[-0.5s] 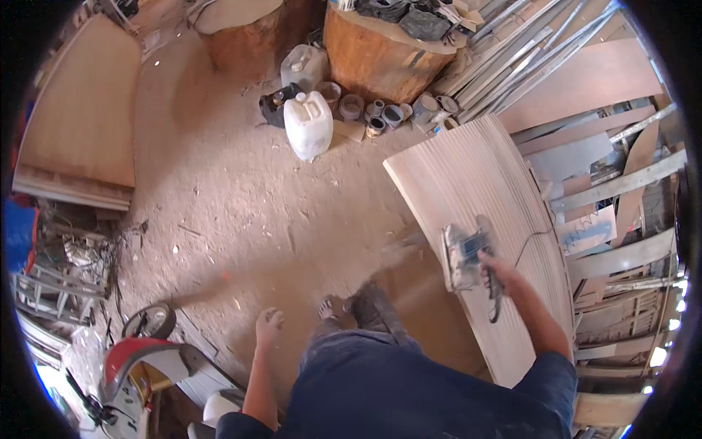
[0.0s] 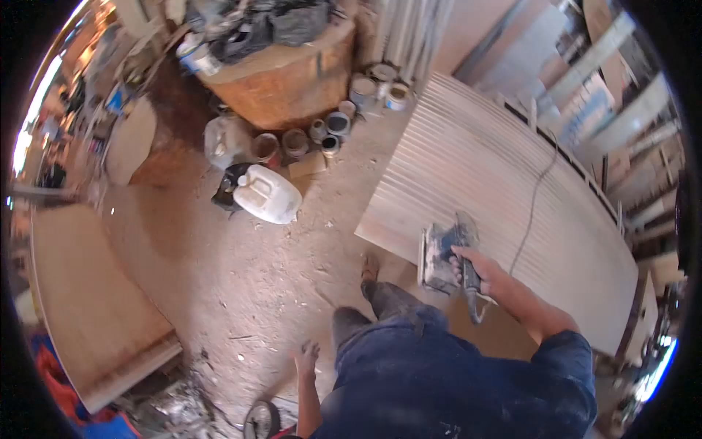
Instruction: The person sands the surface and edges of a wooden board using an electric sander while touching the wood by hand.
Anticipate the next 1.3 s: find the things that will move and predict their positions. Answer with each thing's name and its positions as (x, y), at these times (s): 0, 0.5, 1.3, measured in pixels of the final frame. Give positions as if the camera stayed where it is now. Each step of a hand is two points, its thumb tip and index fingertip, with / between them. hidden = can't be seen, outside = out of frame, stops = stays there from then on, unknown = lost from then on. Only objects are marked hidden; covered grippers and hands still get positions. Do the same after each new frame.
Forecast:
electric sander with cord: (448, 257) (485, 234) (503, 204)
left hand: (311, 342)/(311, 339) (432, 268)/(445, 289) (438, 157)/(436, 158)
right hand: (455, 248)/(452, 259) (496, 241)/(482, 245) (514, 220)/(504, 215)

